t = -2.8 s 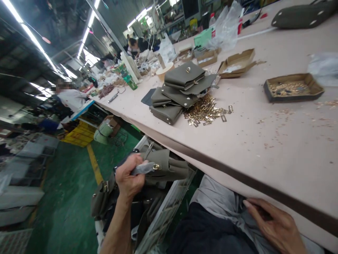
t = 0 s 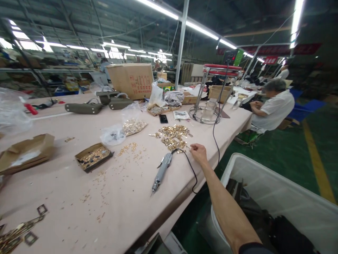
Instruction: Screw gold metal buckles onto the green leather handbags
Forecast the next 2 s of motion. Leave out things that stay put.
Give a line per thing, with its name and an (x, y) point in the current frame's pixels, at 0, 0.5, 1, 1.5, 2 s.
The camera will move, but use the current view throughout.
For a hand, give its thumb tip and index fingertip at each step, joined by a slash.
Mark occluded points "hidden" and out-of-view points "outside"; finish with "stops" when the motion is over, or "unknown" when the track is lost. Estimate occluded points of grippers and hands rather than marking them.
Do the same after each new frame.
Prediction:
gold metal buckle: (190, 147) (187, 155) outside outside outside
right hand: (190, 146)/(190, 145) (185, 161)/(187, 159) outside outside outside

